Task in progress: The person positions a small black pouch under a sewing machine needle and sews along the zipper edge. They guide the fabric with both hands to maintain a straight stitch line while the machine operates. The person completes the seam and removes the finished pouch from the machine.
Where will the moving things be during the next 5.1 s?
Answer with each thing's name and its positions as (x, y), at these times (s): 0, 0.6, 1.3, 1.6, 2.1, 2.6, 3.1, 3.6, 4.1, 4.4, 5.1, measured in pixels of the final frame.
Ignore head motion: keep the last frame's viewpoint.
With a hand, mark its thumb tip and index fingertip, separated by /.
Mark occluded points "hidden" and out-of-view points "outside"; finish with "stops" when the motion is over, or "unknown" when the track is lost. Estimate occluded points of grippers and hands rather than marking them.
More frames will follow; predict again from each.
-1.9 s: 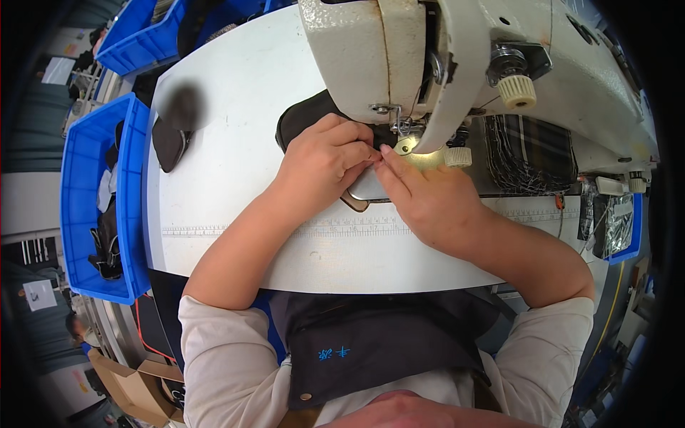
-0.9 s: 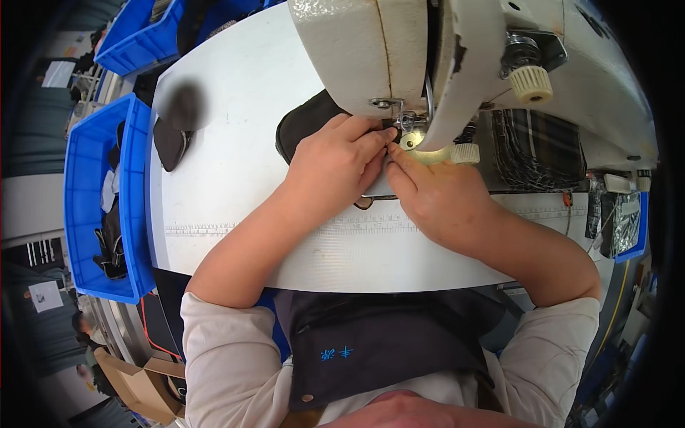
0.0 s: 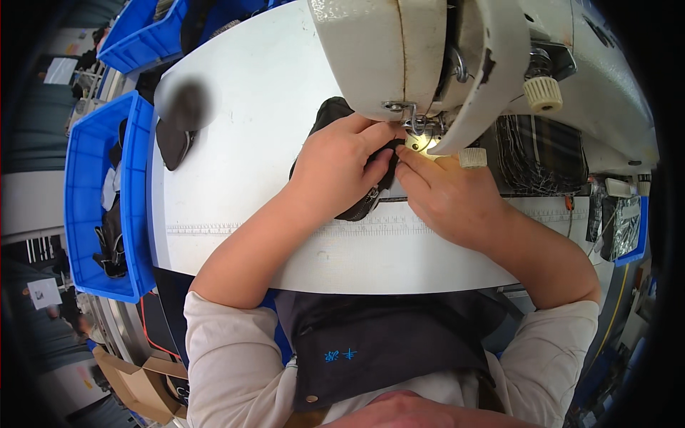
small black zippered pouch: (345, 155) (348, 155) (343, 134) (337, 132) (337, 130) (337, 130) (340, 136) (354, 146) (356, 148) (357, 150) (357, 144)
left hand: (383, 155)/(393, 136) (388, 179)/(382, 151) (368, 184)/(380, 151) (368, 167)/(380, 147) (372, 170)/(394, 150) (384, 165)/(396, 143) (388, 165)/(392, 144) (392, 178)/(394, 143) (382, 191)/(403, 151) (390, 194)/(403, 152) (383, 205)/(400, 151)
right hand: (417, 187)/(410, 171) (425, 171)/(422, 162) (424, 183)/(400, 159) (416, 183)/(397, 167) (419, 186)/(401, 168) (415, 190)/(401, 166) (421, 189)/(406, 166) (428, 178)/(415, 161) (431, 193)/(418, 181) (437, 190)/(426, 182) (434, 195)/(414, 180)

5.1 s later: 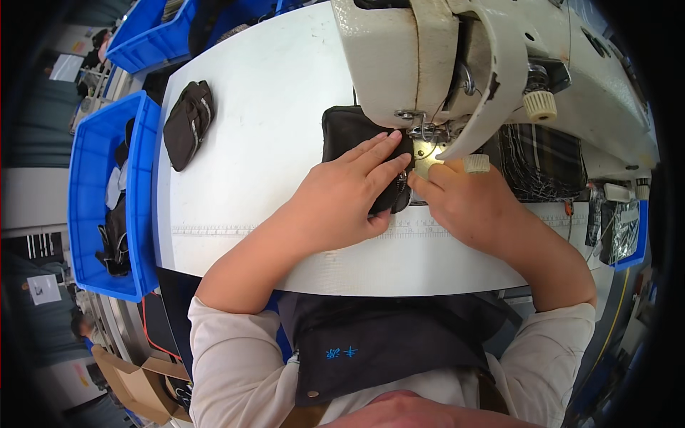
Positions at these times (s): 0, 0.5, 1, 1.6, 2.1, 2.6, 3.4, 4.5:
small black zippered pouch: (364, 150) (365, 145) (363, 138) (365, 135) (361, 128) (360, 133) (355, 124) (350, 120)
left hand: (389, 210)/(405, 157) (389, 194)/(404, 165) (389, 178)/(408, 154) (390, 175)/(402, 144) (394, 161)/(396, 150) (393, 181)/(398, 171) (394, 171)/(402, 160) (392, 172)/(404, 156)
right hand: (438, 201)/(419, 185) (422, 226)/(415, 203) (421, 212)/(415, 192) (425, 191)/(412, 172) (423, 193)/(408, 174) (428, 214)/(414, 185) (423, 208)/(410, 182) (418, 207)/(405, 181)

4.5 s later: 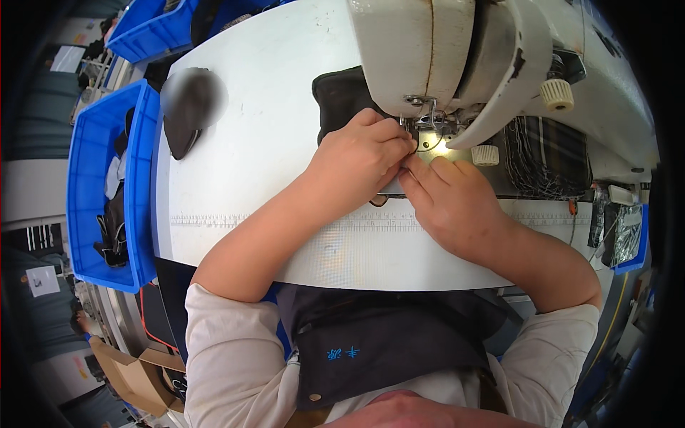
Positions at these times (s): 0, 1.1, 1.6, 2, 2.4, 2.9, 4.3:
small black zippered pouch: (355, 109) (348, 109) (351, 104) (354, 112) (357, 117) (356, 118) (343, 117)
left hand: (397, 163)/(409, 148) (397, 162)/(410, 142) (386, 143)/(390, 124) (361, 175)/(377, 130) (355, 153)/(374, 124) (379, 166)/(400, 144) (387, 153)/(399, 141)
right hand: (422, 200)/(410, 173) (422, 196)/(411, 167) (414, 199)/(399, 165) (411, 206)/(393, 173) (416, 202)/(399, 176) (413, 204)/(400, 179) (406, 204)/(394, 178)

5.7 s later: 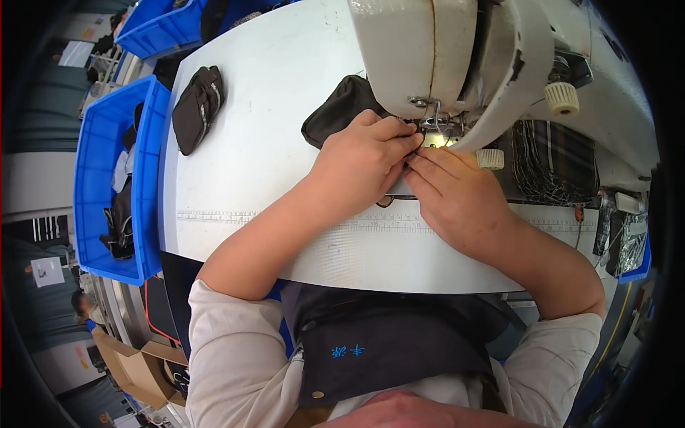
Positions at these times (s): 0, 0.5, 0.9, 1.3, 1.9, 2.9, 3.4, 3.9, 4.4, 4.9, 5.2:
small black zippered pouch: (348, 116) (353, 113) (356, 114) (358, 124) (360, 131) (363, 128) (365, 127) (368, 130) (365, 134) stops
left hand: (398, 163)/(418, 139) (392, 166)/(411, 149) (389, 160)/(403, 149) (397, 174)/(416, 156) (392, 182)/(414, 158) (385, 167)/(404, 138) (380, 181)/(404, 154) (396, 160)/(404, 149) (400, 176)/(413, 162) (401, 184)/(416, 167) (399, 194)/(420, 167)
right hand: (427, 199)/(417, 178) (416, 212)/(403, 187) (415, 213)/(404, 189) (423, 218)/(415, 199) (426, 219)/(423, 205) (431, 204)/(411, 177) (424, 209)/(406, 187) (418, 220)/(407, 194) (419, 223)/(411, 196) (426, 226)/(415, 197) (428, 227)/(416, 197)

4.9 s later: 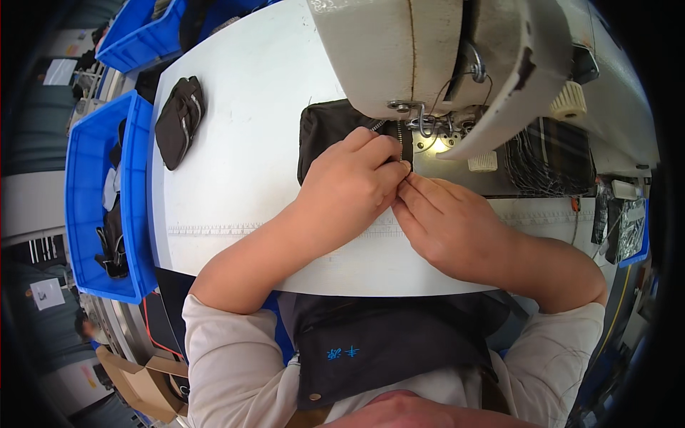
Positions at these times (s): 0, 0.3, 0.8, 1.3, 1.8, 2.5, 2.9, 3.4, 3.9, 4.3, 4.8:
small black zippered pouch: (347, 137) (348, 140) (343, 125) (346, 122) (343, 123) (343, 120) (342, 119) (343, 123) (338, 124) (335, 128) (336, 134)
left hand: (390, 186)/(404, 168) (388, 196)/(408, 167) (393, 163)/(403, 143) (371, 160)/(392, 139) (380, 153)/(390, 137) (384, 164)/(395, 155) (386, 163)/(396, 154) (384, 169)/(396, 161) (392, 162)/(400, 147) (390, 160)/(399, 143) (394, 170)/(399, 148)
right hand: (418, 228)/(404, 198) (421, 228)/(406, 199) (420, 198)/(411, 176) (421, 190)/(409, 163) (414, 199)/(405, 179) (419, 199)/(410, 177) (417, 201)/(408, 178) (419, 202)/(411, 180) (423, 194)/(412, 170) stops

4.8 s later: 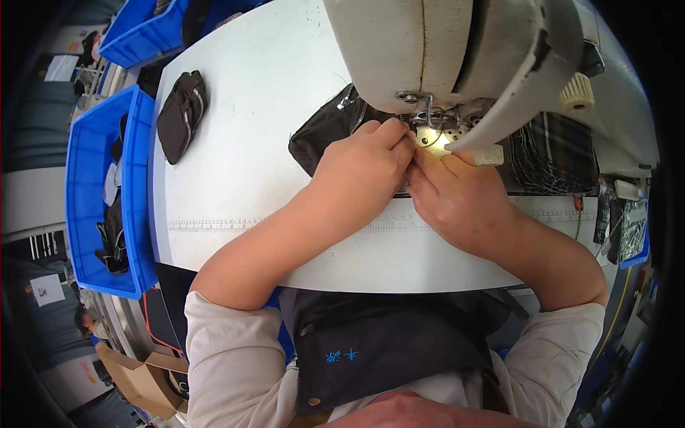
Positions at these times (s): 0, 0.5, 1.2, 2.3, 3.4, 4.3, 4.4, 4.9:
small black zippered pouch: (340, 128) (338, 127) (337, 127) (336, 128) (366, 158) (371, 164) (372, 163) (374, 159)
left hand: (398, 166)/(403, 144) (396, 152)/(399, 135) (390, 145)/(398, 136) (394, 151)/(398, 139) (396, 155)/(398, 136) (396, 156)/(398, 139) (398, 158)/(400, 137) (401, 169)/(407, 144)
right hand: (426, 192)/(417, 167) (427, 194)/(419, 170) (433, 179)/(417, 145) (429, 175)/(416, 147) (440, 169)/(423, 143) (423, 211)/(421, 205) (428, 213)/(426, 208) (433, 199)/(432, 195)

